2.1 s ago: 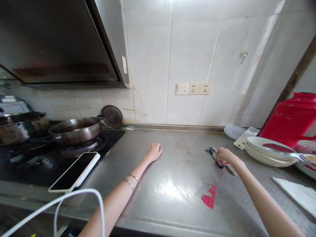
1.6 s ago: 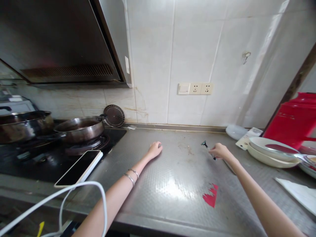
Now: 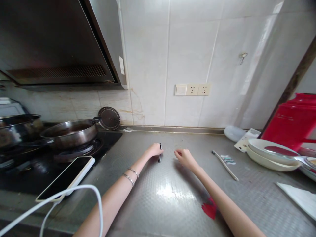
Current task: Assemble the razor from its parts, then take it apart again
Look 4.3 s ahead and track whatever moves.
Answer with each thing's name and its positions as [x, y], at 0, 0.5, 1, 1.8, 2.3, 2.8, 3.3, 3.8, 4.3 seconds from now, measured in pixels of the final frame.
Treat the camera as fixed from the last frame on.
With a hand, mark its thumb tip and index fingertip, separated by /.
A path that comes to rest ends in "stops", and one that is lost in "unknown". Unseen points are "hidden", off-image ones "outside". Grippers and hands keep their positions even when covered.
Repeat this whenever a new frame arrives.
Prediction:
white toothbrush: [225, 165] [225, 165] [226, 165] [213, 157] [170, 154] stops
left hand: [162, 151]/[160, 153] [162, 149]/[158, 153] [152, 150]/[148, 154] [156, 154]/[152, 159] [163, 153]/[160, 154] [164, 153]/[161, 154] [153, 144]/[150, 148] [155, 146]/[152, 150] [155, 146]/[153, 148]
right hand: [176, 152]/[178, 159] [180, 153]/[178, 156] [227, 166]/[231, 168] [213, 163]/[218, 170] [170, 160]/[172, 163] [168, 160]/[171, 162] [226, 155]/[218, 151] unknown

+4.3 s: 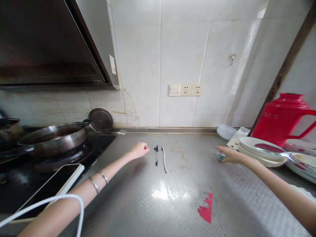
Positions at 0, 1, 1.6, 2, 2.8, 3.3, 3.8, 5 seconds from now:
clear pack of teal razor blades: [221, 156] [175, 162] [170, 157] stops
left hand: [149, 149]/[147, 151] [173, 170]/[172, 157] [171, 161]/[168, 152] [171, 161]/[168, 152] [143, 151]/[142, 147] [143, 152]/[140, 148] [143, 152]/[140, 148] [159, 152]/[157, 152]
right hand: [225, 160]/[214, 149] [179, 168]/[170, 150] [184, 162]/[179, 146] [187, 163]/[180, 148] [193, 157]/[190, 152] stops

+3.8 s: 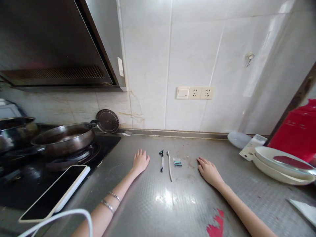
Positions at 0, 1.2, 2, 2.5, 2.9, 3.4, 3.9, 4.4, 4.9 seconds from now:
silver and black razor handle: [162, 163] [162, 162] [158, 152] [155, 149] [156, 150] [157, 151] [157, 151] [157, 148] [158, 148]
black razor cartridge head: [161, 152] hidden [159, 145] [159, 144] [159, 146] [160, 147] [160, 146] [160, 142] [161, 142]
left hand: [148, 156]/[145, 152] [164, 157]/[163, 157] [158, 147]/[160, 149] [157, 144]/[159, 149] [158, 145]/[159, 150] [159, 147]/[159, 152] [159, 146]/[159, 152] [159, 143]/[160, 149] [160, 142]/[160, 150]
right hand: [200, 165]/[197, 160] [200, 165]/[197, 159] [201, 165]/[197, 160] [200, 165]/[197, 160] [200, 165]/[197, 160] [201, 165]/[197, 160] [201, 165]/[197, 160] [172, 147]/[169, 142] [163, 145]/[161, 143]

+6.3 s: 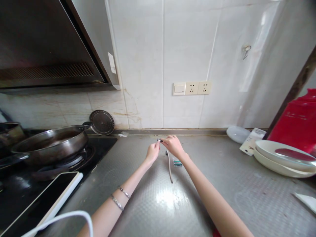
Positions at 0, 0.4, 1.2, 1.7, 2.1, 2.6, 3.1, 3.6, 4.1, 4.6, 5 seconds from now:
silver and black razor handle: [157, 145] [157, 145] [158, 144] [158, 139] [160, 136] [160, 136] [158, 136] [158, 135] [163, 139] [156, 134] [153, 132]
black razor cartridge head: [160, 140] [160, 139] [160, 139] [161, 132] [161, 129] [161, 129] [159, 128] [158, 128] [159, 127] [161, 137] [159, 150]
left hand: [159, 140]/[159, 149] [159, 140]/[159, 149] [158, 140]/[159, 149] [159, 135]/[160, 144] [161, 135]/[163, 143] [160, 136]/[164, 141] [159, 137]/[162, 142] [158, 137]/[160, 144] [163, 141]/[164, 148] [156, 135]/[159, 142] [153, 131]/[157, 139]
right hand: [162, 142]/[161, 141] [162, 141]/[161, 140] [162, 141]/[161, 140] [164, 136]/[158, 134] [167, 133]/[161, 130] [166, 131]/[161, 129] [165, 131]/[160, 129] [164, 131]/[159, 129] [165, 129]/[161, 127] [162, 138]/[159, 138] [161, 151]/[157, 147]

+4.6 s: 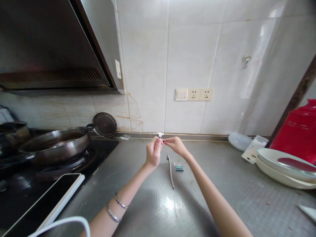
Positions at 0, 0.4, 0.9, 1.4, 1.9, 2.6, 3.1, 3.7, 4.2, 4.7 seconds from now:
silver and black razor handle: [159, 138] [156, 136] [155, 135] [157, 137] [159, 137] [168, 146] [171, 150] stops
black razor cartridge head: [163, 142] [160, 155] [160, 156] [160, 156] [160, 156] hidden hidden hidden hidden hidden
white toothbrush: [171, 172] [171, 172] [171, 172] [171, 172] [169, 166] [193, 142] [200, 153] [204, 149] [199, 151] [202, 147]
left hand: [159, 140]/[162, 147] [157, 136]/[159, 143] [156, 135]/[159, 142] [158, 137]/[161, 140] [163, 138]/[163, 139] [175, 148]/[169, 147] [179, 153]/[174, 151] [177, 153]/[174, 151] stops
right hand: [164, 142]/[161, 142] [162, 155]/[158, 151] [169, 150]/[166, 145] [170, 162]/[170, 159] [169, 154]/[168, 154] [188, 140]/[180, 138] [190, 153]/[185, 153] [188, 150]/[183, 148] [187, 151]/[182, 150] [184, 149]/[181, 148]

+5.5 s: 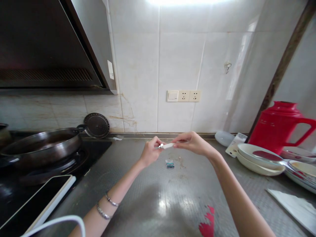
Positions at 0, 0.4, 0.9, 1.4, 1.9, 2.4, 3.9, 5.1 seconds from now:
silver and black razor handle: [159, 147] [161, 147] [161, 148] [161, 149] [160, 148] [161, 148] [154, 138] [155, 137]
white toothbrush: [181, 142] [179, 143] [182, 139] [179, 142] [178, 142] [182, 139] [179, 137] [171, 157]
left hand: [165, 148]/[162, 146] [166, 149]/[163, 147] [166, 150]/[163, 148] [166, 149]/[163, 148] [166, 150]/[163, 148] [165, 149]/[163, 147] [156, 137]/[158, 143] [159, 138]/[159, 143]
right hand: [174, 146]/[171, 144] [174, 148]/[170, 146] [174, 145]/[172, 143] [172, 145]/[169, 144] [173, 145]/[169, 144] [175, 144]/[172, 142] [175, 135]/[170, 133] [166, 142]/[164, 135]

